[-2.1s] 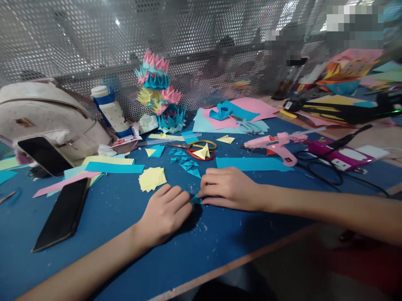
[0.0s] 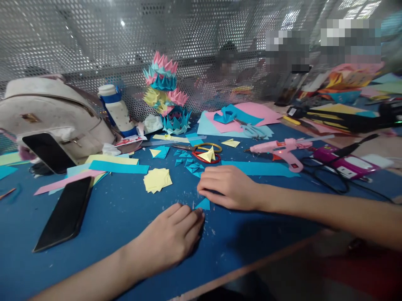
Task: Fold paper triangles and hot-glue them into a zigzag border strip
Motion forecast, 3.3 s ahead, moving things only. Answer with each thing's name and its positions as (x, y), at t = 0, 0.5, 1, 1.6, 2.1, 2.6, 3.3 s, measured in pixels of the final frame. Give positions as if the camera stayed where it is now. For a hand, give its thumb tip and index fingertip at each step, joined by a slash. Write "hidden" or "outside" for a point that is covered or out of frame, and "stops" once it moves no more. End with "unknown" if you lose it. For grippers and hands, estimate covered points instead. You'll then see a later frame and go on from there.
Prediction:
right hand: (199, 192)/(200, 193) (171, 151)/(166, 152) (167, 145)/(167, 140) (169, 143)/(170, 137) (168, 144)/(167, 137) (169, 143)/(168, 137) (171, 136)/(169, 137)

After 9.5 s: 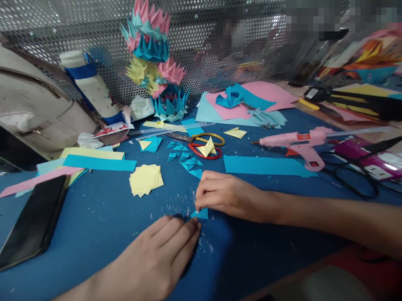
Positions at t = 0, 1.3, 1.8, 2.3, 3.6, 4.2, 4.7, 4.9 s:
pink hot glue gun: (301, 142) (301, 142) (301, 142) (301, 142) (301, 142) (299, 137) (253, 180) (244, 183)
blue folded paper triangle strip: (202, 214) (201, 214) (201, 213) (202, 217) (187, 214) (183, 209) (173, 198) (175, 199)
short white glue stick stub: (198, 211) (196, 212) hidden hidden (176, 178) stops
left hand: (187, 252)/(202, 230) (187, 249)/(201, 227) (192, 242)/(199, 230) (194, 227)/(192, 221) (183, 213)/(182, 221) (178, 211)/(178, 218) (166, 202)/(168, 205) (166, 201)/(169, 203)
right hand: (200, 205)/(198, 215) (202, 205)/(197, 214) (201, 167)/(199, 169) (175, 180)/(174, 181) (318, 173)/(321, 184) (299, 150)/(298, 146) (265, 204)/(239, 189) (243, 198)/(236, 193)

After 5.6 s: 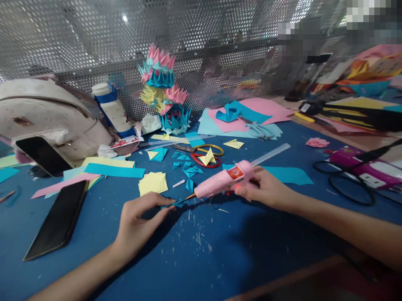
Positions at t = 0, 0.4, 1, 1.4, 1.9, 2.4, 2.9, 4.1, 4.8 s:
pink hot glue gun: (229, 178) (226, 173) (221, 167) (214, 165) (206, 164) (208, 164) (206, 166) (214, 163) (233, 165)
blue folded paper triangle strip: (179, 203) (183, 213) (182, 202) (182, 202) (182, 201) (182, 201) (182, 201) (192, 210) (176, 195)
left hand: (170, 206)/(175, 207) (175, 212)/(180, 213) (175, 201)/(176, 206) (175, 199)/(179, 202) (173, 199)/(180, 200) (173, 199)/(180, 199) (173, 199)/(179, 201) (185, 207)/(185, 212) (170, 195)/(172, 198)
right hand: (229, 188)/(237, 195) (228, 180)/(227, 193) (220, 175)/(226, 187) (210, 171)/(224, 182) (202, 169)/(214, 181) (204, 170)/(216, 181) (206, 175)/(212, 181) (212, 168)/(216, 179) (240, 165)/(227, 181)

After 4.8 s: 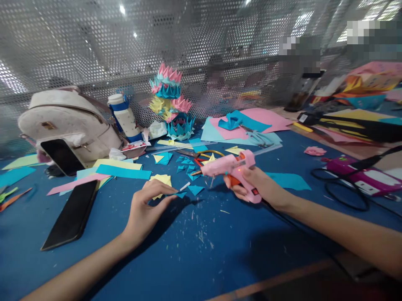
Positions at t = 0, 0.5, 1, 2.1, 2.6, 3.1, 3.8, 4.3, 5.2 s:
pink hot glue gun: (232, 167) (226, 177) (226, 179) (226, 178) (230, 179) (229, 174) (264, 154) (268, 158) (268, 158)
blue folded paper triangle: (195, 190) (195, 190) (195, 190) (195, 190) (195, 190) (195, 190) (195, 190) (195, 190) (203, 196)
right hand: (238, 168)/(228, 183) (233, 180)/(227, 199) (230, 180)/(237, 206) (230, 179)/(246, 202) (228, 185)/(247, 205) (229, 176)/(230, 194) (261, 157)/(268, 167) (280, 174)/(281, 166) (206, 194)/(206, 195)

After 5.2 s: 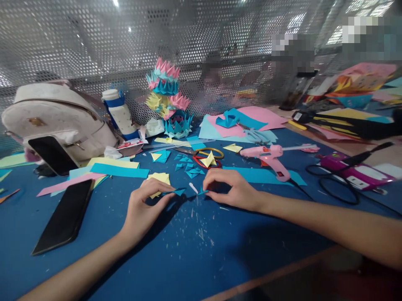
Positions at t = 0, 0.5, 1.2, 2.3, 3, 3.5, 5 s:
blue folded paper triangle strip: (180, 192) (180, 194) (181, 194) (192, 207) (197, 234) hidden (183, 200)
blue folded paper triangle: (203, 193) (206, 194) (201, 188) (206, 182) (208, 166) (210, 163) (200, 197)
left hand: (173, 192)/(175, 195) (175, 195)/(176, 197) (174, 195)/(176, 197) (185, 204)/(186, 209) (182, 227)/(201, 230) unknown
right hand: (205, 191)/(206, 192) (208, 194)/(202, 191) (203, 188)/(203, 186) (205, 179)/(206, 178) (210, 164)/(212, 162) (213, 159)/(214, 158) (200, 193)/(207, 193)

